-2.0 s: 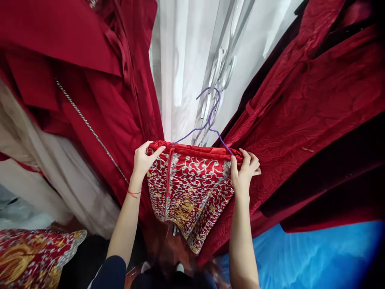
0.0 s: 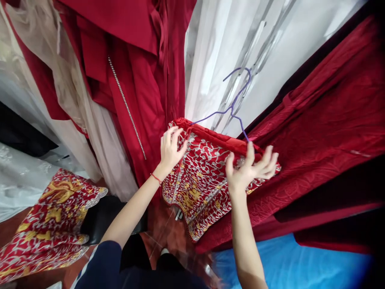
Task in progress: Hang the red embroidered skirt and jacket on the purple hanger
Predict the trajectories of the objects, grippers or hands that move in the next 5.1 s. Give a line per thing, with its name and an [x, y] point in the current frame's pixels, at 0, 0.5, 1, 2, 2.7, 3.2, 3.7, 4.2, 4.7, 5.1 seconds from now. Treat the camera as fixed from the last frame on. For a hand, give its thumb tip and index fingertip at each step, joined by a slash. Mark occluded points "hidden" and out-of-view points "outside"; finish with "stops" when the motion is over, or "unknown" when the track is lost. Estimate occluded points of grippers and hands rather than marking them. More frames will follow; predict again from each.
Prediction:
red embroidered skirt: [205, 177] [215, 179] [208, 174] [200, 173] [210, 177] [207, 177] [210, 170] [207, 168] [201, 167] [197, 170]
left hand: [186, 141]/[182, 129] [185, 130]/[194, 124] [186, 129]/[187, 130] [171, 110]/[176, 129] [159, 122]/[167, 141] [179, 151]/[178, 157] [175, 157]/[171, 166] [178, 132]/[184, 125] [187, 130]/[189, 131] [186, 129]/[186, 134]
right hand: [231, 154]/[249, 142] [194, 145]/[194, 143] [189, 132]/[186, 138] [217, 132]/[210, 144] [234, 144]/[219, 153] [228, 148]/[215, 154] [197, 179]/[199, 174] [179, 146]/[180, 137] [187, 135]/[187, 137] [186, 135]/[189, 137]

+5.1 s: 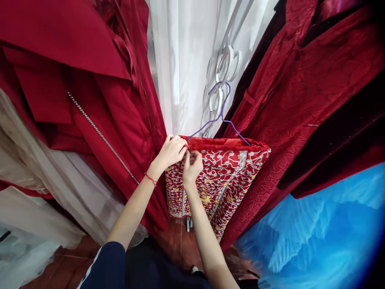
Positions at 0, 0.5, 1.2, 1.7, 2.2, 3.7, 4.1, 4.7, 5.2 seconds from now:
red embroidered skirt: [214, 181] [212, 180] [214, 181] [215, 180] [214, 182] [207, 194] [204, 192] [207, 188] [207, 192]
left hand: [186, 146]/[186, 150] [187, 145]/[188, 149] [188, 150]/[188, 153] [189, 148]/[189, 151] [188, 150]/[189, 152] [166, 151]/[166, 140] [168, 146]/[167, 142] [164, 143]/[164, 143] [171, 150]/[172, 150]
right hand: [188, 151]/[189, 152] [189, 157]/[188, 161] [187, 153]/[185, 158] [188, 154]/[186, 157] [182, 179]/[181, 181] [217, 158]/[219, 153] [259, 148]/[275, 140] [271, 144]/[266, 150] [266, 153]/[268, 156]

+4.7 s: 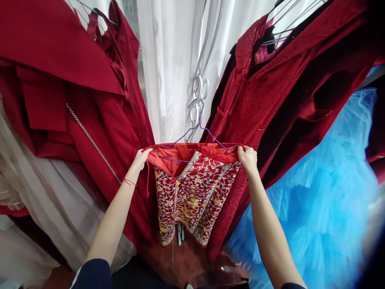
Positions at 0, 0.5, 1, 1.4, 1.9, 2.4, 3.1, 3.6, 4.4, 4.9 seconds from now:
red embroidered skirt: [192, 186] [191, 189] [192, 203] [187, 206] [179, 213] [194, 209] [197, 212] [195, 213] [142, 209] outside
left hand: [153, 148]/[153, 149] [159, 155]/[160, 155] [148, 169]/[149, 171] [134, 172]/[134, 177] [146, 173]/[141, 175] [150, 203]/[146, 200] [180, 206]/[161, 185] [170, 176]/[169, 176] [118, 211]/[106, 202] unknown
right hand: [239, 146]/[236, 151] [236, 154]/[238, 156] [234, 168]/[232, 172] [224, 197]/[219, 194] [196, 169]/[203, 175] [200, 169]/[208, 174] [208, 168]/[218, 175] [211, 162]/[221, 173] [136, 224]/[112, 213] outside

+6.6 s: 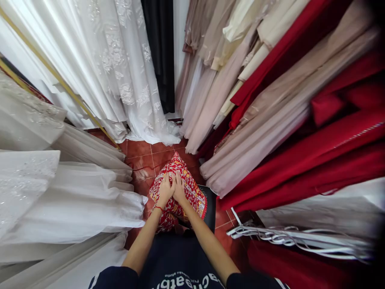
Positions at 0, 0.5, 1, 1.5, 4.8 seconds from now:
red embroidered skirt: [177, 199] [185, 198] [185, 198] hidden [186, 180]
left hand: [174, 180]/[171, 172] [203, 188]/[204, 184] [278, 217]/[269, 216] outside [185, 182]/[187, 179]
right hand: [171, 185]/[172, 173] [218, 197]/[214, 190] outside/[363, 272] unknown

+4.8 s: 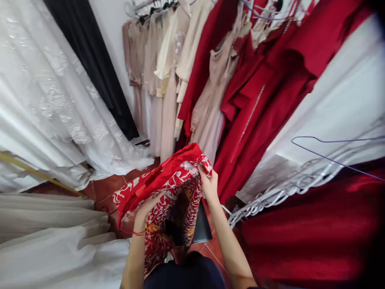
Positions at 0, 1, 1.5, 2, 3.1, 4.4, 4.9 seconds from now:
red embroidered skirt: [168, 197] [301, 203] [319, 217] [286, 204] [314, 213] [319, 188] [324, 198]
purple wire hanger: [352, 153] [352, 153] [352, 153] [352, 153] [352, 153] outside outside
left hand: [162, 197]/[163, 193] [276, 167]/[268, 165] [342, 173]/[330, 179] unknown
right hand: [200, 167]/[198, 166] outside [365, 200]/outside [357, 223]/[363, 224] outside outside outside

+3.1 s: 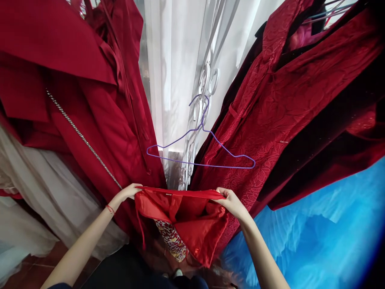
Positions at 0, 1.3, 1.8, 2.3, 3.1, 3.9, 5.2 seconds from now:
red embroidered skirt: [180, 221] [176, 190] [184, 195] [186, 195] [184, 192] [192, 194] [195, 195]
purple wire hanger: [201, 146] [206, 145] [208, 144] [205, 153] [203, 150] [215, 144] [207, 144]
left hand: [144, 189]/[145, 192] [152, 142]/[146, 145] [164, 140]/[159, 140] [167, 140]/[163, 141] [169, 139]/[166, 139] [188, 145]/[182, 146] [176, 151]/[175, 148]
right hand: [211, 196]/[220, 199] [225, 155]/[224, 157] [236, 156]/[235, 158] unknown

